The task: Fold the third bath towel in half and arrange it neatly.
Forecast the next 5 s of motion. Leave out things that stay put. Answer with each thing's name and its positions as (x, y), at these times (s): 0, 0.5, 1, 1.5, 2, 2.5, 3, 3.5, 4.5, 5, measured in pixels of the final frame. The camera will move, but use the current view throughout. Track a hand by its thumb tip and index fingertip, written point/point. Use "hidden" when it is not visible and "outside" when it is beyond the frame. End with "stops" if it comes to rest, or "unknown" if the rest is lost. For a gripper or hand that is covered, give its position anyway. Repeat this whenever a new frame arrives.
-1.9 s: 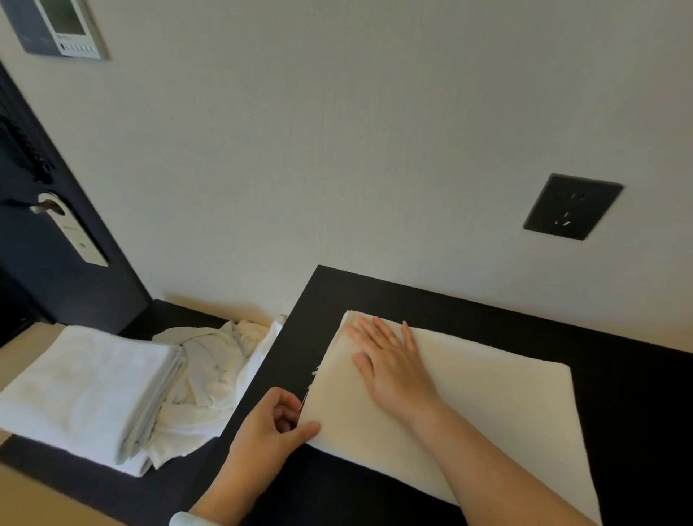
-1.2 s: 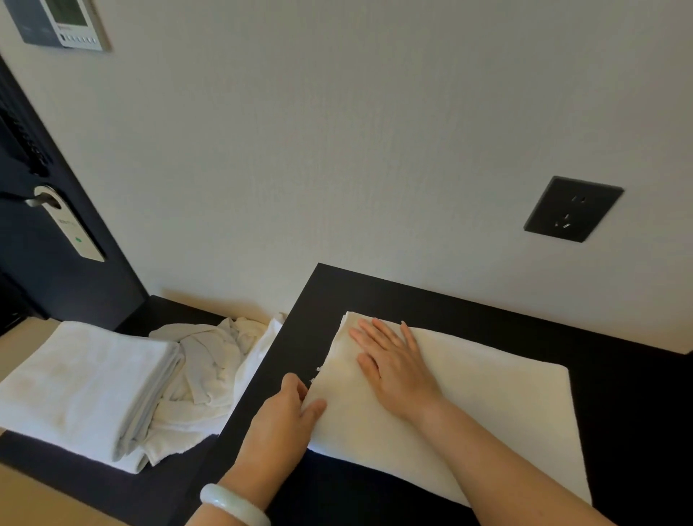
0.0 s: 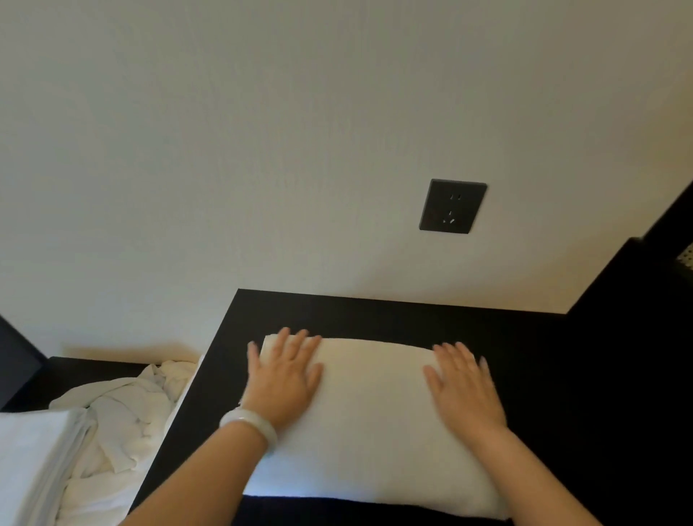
folded white bath towel: (374, 421) (366, 423) (367, 419) (366, 416) (363, 417) (259, 448) (17, 525) outside outside (31, 416)
left hand: (317, 362)/(317, 333) (358, 358)/(360, 337) (354, 369)/(356, 339) (255, 373)/(245, 358) (268, 373)/(263, 399) (117, 427)/(113, 441) outside outside outside (80, 437)/(87, 394)
right hand: (429, 363)/(438, 340) (384, 349)/(385, 333) (367, 369)/(371, 337) (477, 383)/(496, 370) (468, 398)/(465, 412) (339, 376)/(349, 371) (58, 443)/(82, 428) outside outside/(19, 417) (164, 404)/(201, 371)

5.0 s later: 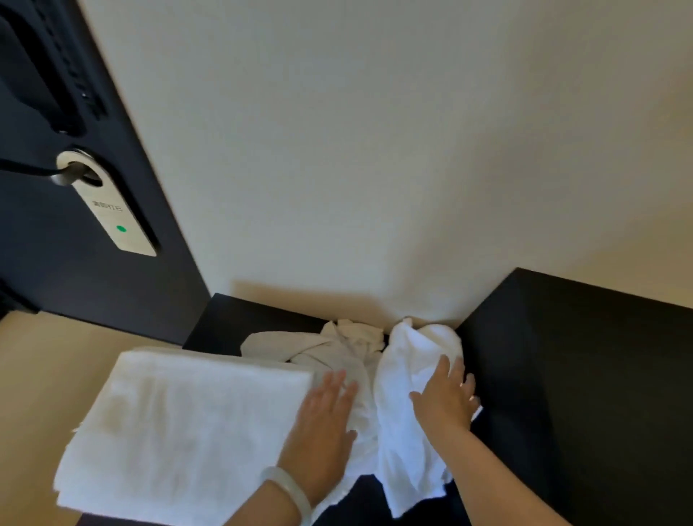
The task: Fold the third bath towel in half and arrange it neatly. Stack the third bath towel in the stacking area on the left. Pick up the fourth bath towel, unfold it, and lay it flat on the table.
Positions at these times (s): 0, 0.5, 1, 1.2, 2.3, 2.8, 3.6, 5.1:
white bath towel: (414, 418) (402, 385) outside outside outside outside outside outside
left hand: (356, 420)/(353, 370) (406, 453)/(361, 400) outside outside outside outside outside outside
right hand: (412, 387)/(448, 355) (405, 380)/(430, 357) outside outside outside outside outside outside

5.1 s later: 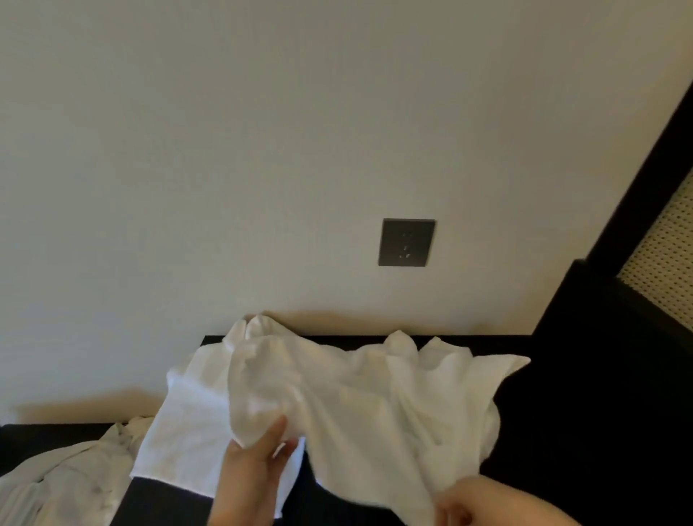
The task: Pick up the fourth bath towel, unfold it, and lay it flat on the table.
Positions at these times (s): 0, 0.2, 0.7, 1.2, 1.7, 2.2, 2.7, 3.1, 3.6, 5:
white bath towel: (374, 418) (380, 423) (394, 412) (383, 418) (391, 451) (391, 458) (436, 357) (448, 358) (414, 352) (390, 524)
left hand: (288, 421)/(281, 405) (285, 426)/(271, 390) (283, 337)/(294, 355) (371, 372)/(388, 380) (383, 376)/(397, 347) (373, 389)/(389, 377) (266, 325)/(270, 322) (262, 165)/(271, 175) (214, 163)/(220, 178) outside
right hand: (446, 495)/(443, 499) (504, 446)/(494, 447) (472, 320)/(469, 304) (401, 351)/(401, 354) (399, 356)/(388, 338) (400, 381)/(386, 370) (606, 213)/(605, 193) outside/(662, 235) (679, 213)/(642, 225) outside

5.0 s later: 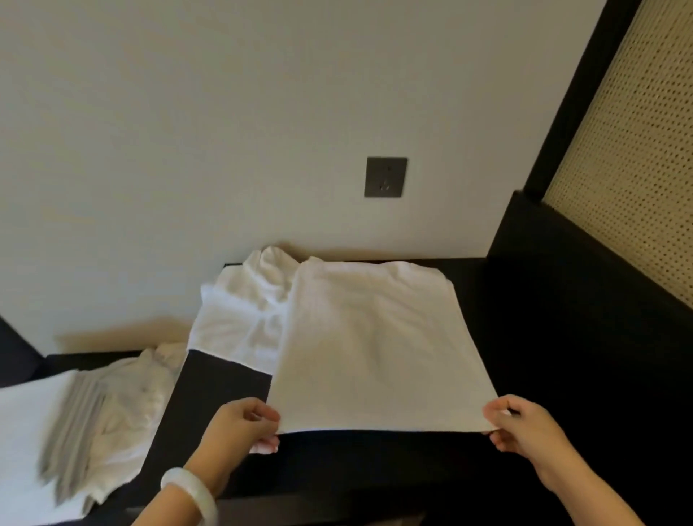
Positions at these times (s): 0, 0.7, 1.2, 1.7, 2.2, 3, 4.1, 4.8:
white bath towel: (377, 347) (387, 364) (387, 356) (387, 332) (379, 316) (390, 320) stops
crumpled white towel: (247, 312) (247, 312) (247, 312) (247, 312) (237, 305) (226, 299) stops
left hand: (273, 429)/(275, 425) (362, 405)/(353, 363) (364, 334)/(351, 303) (336, 319)/(337, 290) (281, 279)/(277, 274) (289, 271)/(278, 257) (317, 268)/(321, 258) (321, 267)/(317, 261)
right hand: (488, 416)/(487, 417) (380, 401)/(386, 362) (378, 334)/(384, 303) (437, 312)/(441, 307) (379, 291)/(377, 293) (387, 298)/(393, 305) (455, 284)/(457, 269) (455, 280)/(457, 284)

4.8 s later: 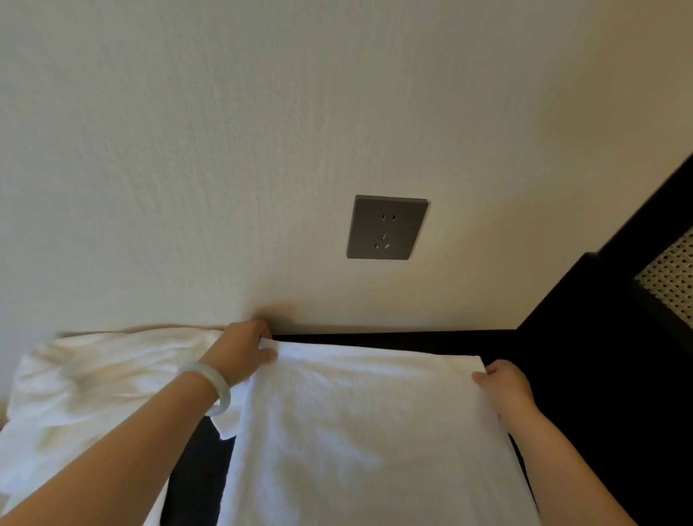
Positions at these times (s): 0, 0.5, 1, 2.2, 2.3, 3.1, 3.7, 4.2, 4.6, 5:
white bath towel: (374, 456) (375, 456) (376, 472) (381, 459) (373, 465) outside outside outside outside outside
left hand: (273, 351)/(266, 343) (252, 375)/(242, 391) (249, 397)/(245, 409) (334, 405)/(318, 373) (344, 440)/(338, 402) outside/(310, 480) outside outside outside outside
right hand: (476, 375)/(479, 382) (481, 398)/(499, 402) (496, 416)/(503, 433) (427, 376)/(444, 349) (372, 430)/(376, 388) (435, 513)/(460, 466) outside outside outside outside

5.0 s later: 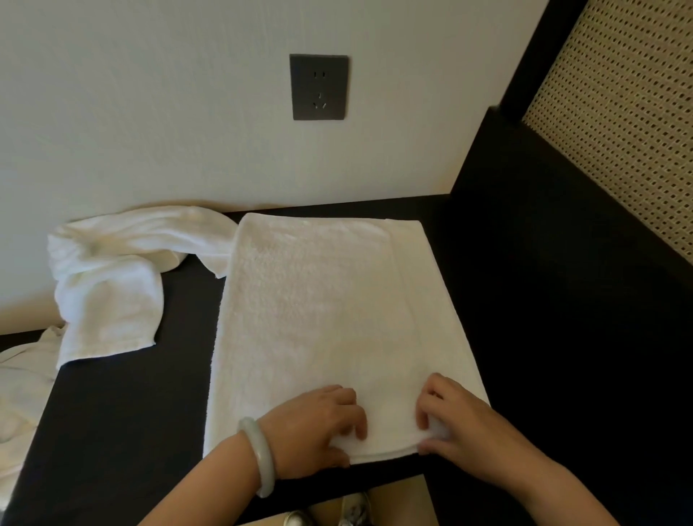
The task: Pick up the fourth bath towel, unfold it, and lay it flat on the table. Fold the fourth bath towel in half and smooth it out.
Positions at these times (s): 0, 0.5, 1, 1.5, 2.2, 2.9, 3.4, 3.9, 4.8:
white bath towel: (338, 331) (344, 336) (343, 337) (344, 331) (338, 282) (336, 350) (341, 324) (332, 313) (328, 322)
left hand: (357, 453)/(367, 430) (289, 399)/(289, 351) (213, 402)/(193, 370) (228, 421)/(240, 390) (292, 292)/(288, 254) (251, 324)/(238, 308) (221, 282)/(220, 292) (217, 260)/(226, 269) (282, 282)/(280, 273)
right hand: (411, 454)/(421, 431) (396, 396)/(392, 350) (481, 385)/(484, 359) (467, 389)/(460, 362) (367, 283)/(369, 251) (408, 305)/(394, 292) (414, 259)/(422, 262) (417, 243)/(414, 252) (322, 271)/(331, 262)

